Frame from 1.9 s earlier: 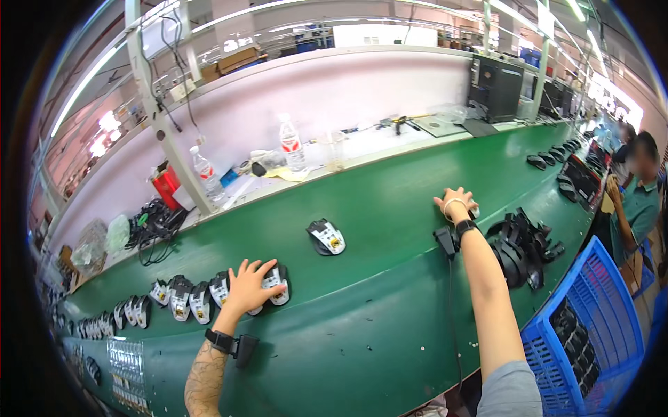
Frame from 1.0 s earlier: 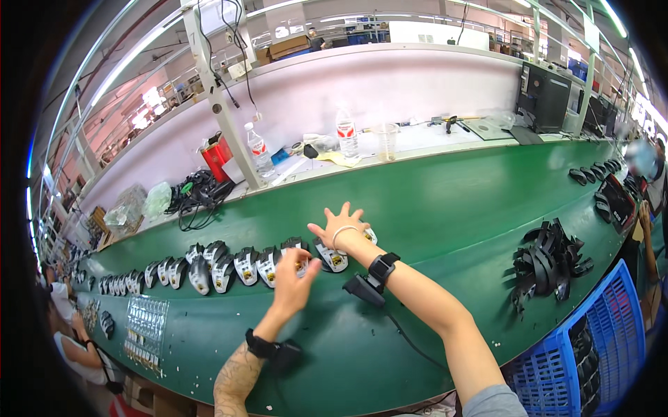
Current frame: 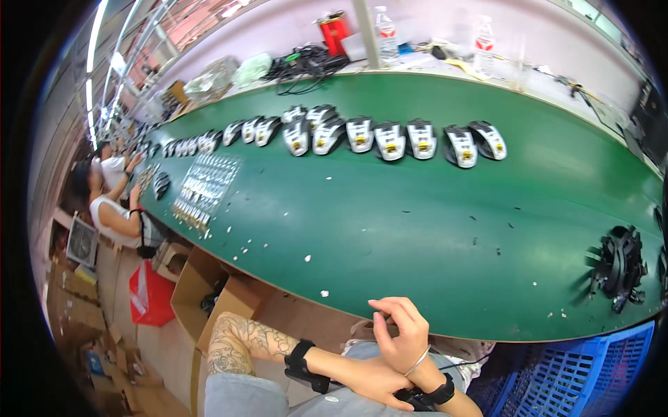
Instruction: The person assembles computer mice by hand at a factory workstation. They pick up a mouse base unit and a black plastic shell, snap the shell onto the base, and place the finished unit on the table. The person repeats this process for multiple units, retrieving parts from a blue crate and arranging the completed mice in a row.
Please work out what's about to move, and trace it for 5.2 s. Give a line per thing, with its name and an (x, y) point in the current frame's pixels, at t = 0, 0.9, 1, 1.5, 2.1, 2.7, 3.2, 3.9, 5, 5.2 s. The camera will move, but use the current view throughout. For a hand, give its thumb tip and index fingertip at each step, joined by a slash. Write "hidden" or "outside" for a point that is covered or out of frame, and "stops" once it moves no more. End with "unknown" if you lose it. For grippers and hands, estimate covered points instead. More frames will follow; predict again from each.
left hand: (410, 409)/(406, 392) (396, 401)/(405, 382) (395, 401)/(404, 383) (382, 398)/(392, 388) (407, 342)/(419, 325) (501, 386)/(518, 387) (501, 382)/(513, 380) (541, 375)/(550, 371) (565, 356)/(579, 351) (543, 378)/(559, 372)
right hand: (379, 316)/(375, 304) (399, 297)/(396, 294) (398, 297)/(395, 294) (377, 311)/(375, 308) (414, 335)/(417, 293) outside outside outside (473, 354)/(495, 339) (446, 372)/(469, 353)

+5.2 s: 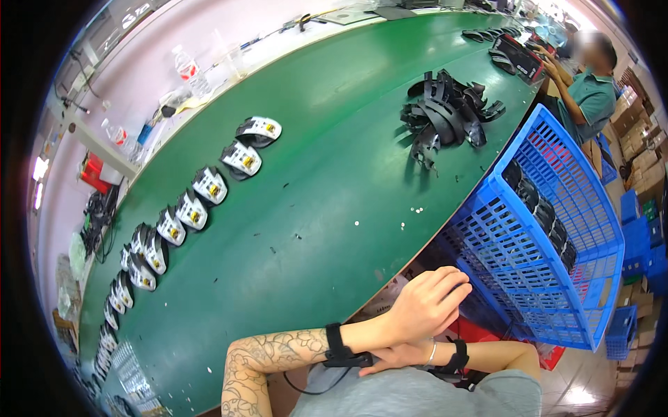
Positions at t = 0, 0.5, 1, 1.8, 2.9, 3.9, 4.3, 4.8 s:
stack of black mouse shells: hidden hidden hidden hidden hidden hidden (501, 225) (487, 221)
left hand: (455, 303)/(466, 286) (424, 315)/(428, 306) (383, 288)/(387, 277) (390, 274)/(388, 256) outside/(431, 416) (366, 281)/(358, 233) unknown
right hand: (361, 374)/(364, 343) (390, 395)/(372, 378) (500, 326)/(505, 320) (499, 365)/(507, 364) (527, 216)/(527, 209) (505, 204)/(506, 200) (488, 211)/(492, 219) (477, 227)/(486, 210)

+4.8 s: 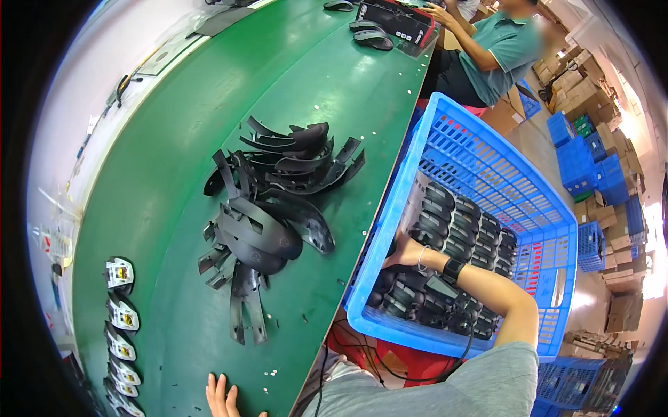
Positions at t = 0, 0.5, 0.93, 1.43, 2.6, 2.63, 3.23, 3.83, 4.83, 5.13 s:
stack of black mouse shells: (390, 253) (379, 277) (374, 291) (422, 239) (251, 284) stops
stack of black mouse shells: hidden hidden hidden hidden (439, 214) (439, 214) (437, 211) (419, 250) (419, 282) (420, 282)
left hand: (263, 412)/(234, 386) (261, 411)/(234, 387) (260, 412)/(234, 388) (261, 411)/(236, 388) (235, 341)/(178, 294) (232, 341)/(173, 292) (227, 372)/(180, 319) (223, 371)/(175, 322) unknown
right hand: (378, 266)/(388, 230) (371, 290)/(381, 273) (356, 287)/(377, 278) (419, 256)/(421, 224) (435, 200)/(450, 188) (433, 210)/(453, 190) (425, 223)/(444, 194) (414, 264)/(431, 236) (417, 311)/(422, 267) (422, 310)/(424, 272)

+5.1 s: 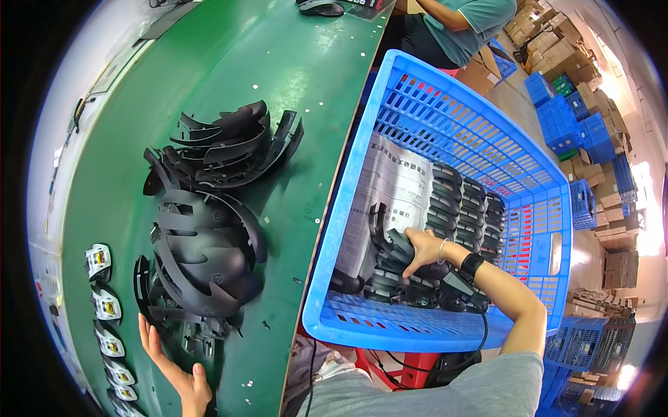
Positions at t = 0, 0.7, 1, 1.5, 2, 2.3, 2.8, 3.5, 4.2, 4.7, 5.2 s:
white and black mouse base: hidden hidden hidden hidden (119, 407) (119, 407) (119, 407) (119, 407) (114, 385) (118, 400) outside
stack of black mouse shells: (399, 249) (390, 278) (389, 278) (444, 211) (145, 253) (120, 370) (170, 381) hidden hidden hidden hidden
left hand: (196, 363)/(146, 324) (197, 363)/(147, 327) (199, 363)/(149, 326) (197, 365)/(150, 330) (174, 367)/(132, 345) (163, 400)/(130, 390) (137, 404)/(122, 407) (139, 415)/outside (134, 410)/(126, 411) outside outside
right hand: (405, 278)/(403, 238) (405, 301)/(381, 250) (406, 298)/(384, 251) (442, 235)/(453, 166) (201, 260)/(163, 88) (169, 367)/(87, 293) (225, 372)/(141, 343) (183, 413)/(124, 378) (111, 384)/(101, 378) (125, 399)/(104, 385) outside/(125, 413)

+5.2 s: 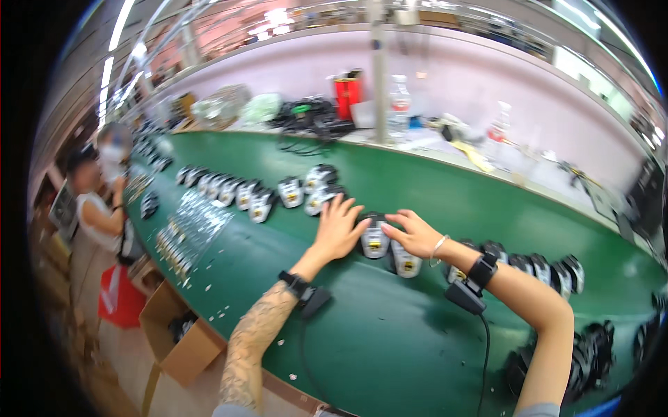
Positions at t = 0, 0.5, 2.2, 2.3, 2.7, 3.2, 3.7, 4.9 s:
white and black mouse base: (573, 274) (573, 274) (544, 278) (545, 281) (543, 281) (545, 282) (538, 284) (563, 298)
white and black mouse base: (405, 256) (387, 238) stops
white and black mouse base: (291, 191) (291, 191) (294, 202) (296, 203) (276, 206) (286, 213) stops
white and black mouse base: (320, 178) (320, 178) (320, 178) (320, 178) (320, 178) (331, 186) (292, 217) (317, 224)
white and black mouse base: (324, 200) (324, 200) (324, 200) (324, 200) (324, 200) (339, 207) (322, 221) (349, 228)
left hand: (366, 223)/(360, 207) (471, 273)/(471, 237) (307, 211)/(292, 191) (305, 213)/(291, 192) (282, 216)/(270, 193) (359, 199)/(345, 183) (330, 209)/(321, 189) outside/(511, 402)
right hand: (384, 230)/(391, 215) (552, 281)/(561, 242) (541, 303)/(557, 259) (540, 303)/(557, 260) (534, 305)/(553, 262) (535, 305)/(553, 264) (531, 296)/(549, 261) (551, 226)/(558, 202)

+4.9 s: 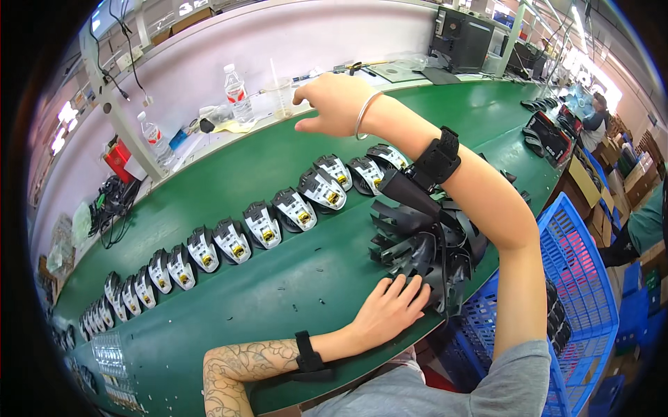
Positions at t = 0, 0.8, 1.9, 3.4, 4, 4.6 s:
white and black mouse base: (334, 171) (334, 171) (334, 171) (334, 171) (369, 158) (371, 162)
white and black mouse base: (323, 190) (323, 190) (323, 190) (323, 190) (361, 178) (359, 189)
black mouse shell: hidden hidden hidden (458, 200) (419, 133) (415, 147)
left hand: (419, 315)/(427, 286) (421, 280)/(415, 262) (364, 286)/(358, 247) (448, 324)/(444, 279) (386, 176)/(354, 143) (381, 195)/(349, 152)
right hand: (301, 127)/(301, 103) (464, 305)/(461, 271) (407, 261)/(406, 248) (469, 221)/(464, 189) (426, 141)/(426, 127) (418, 152)/(414, 135)

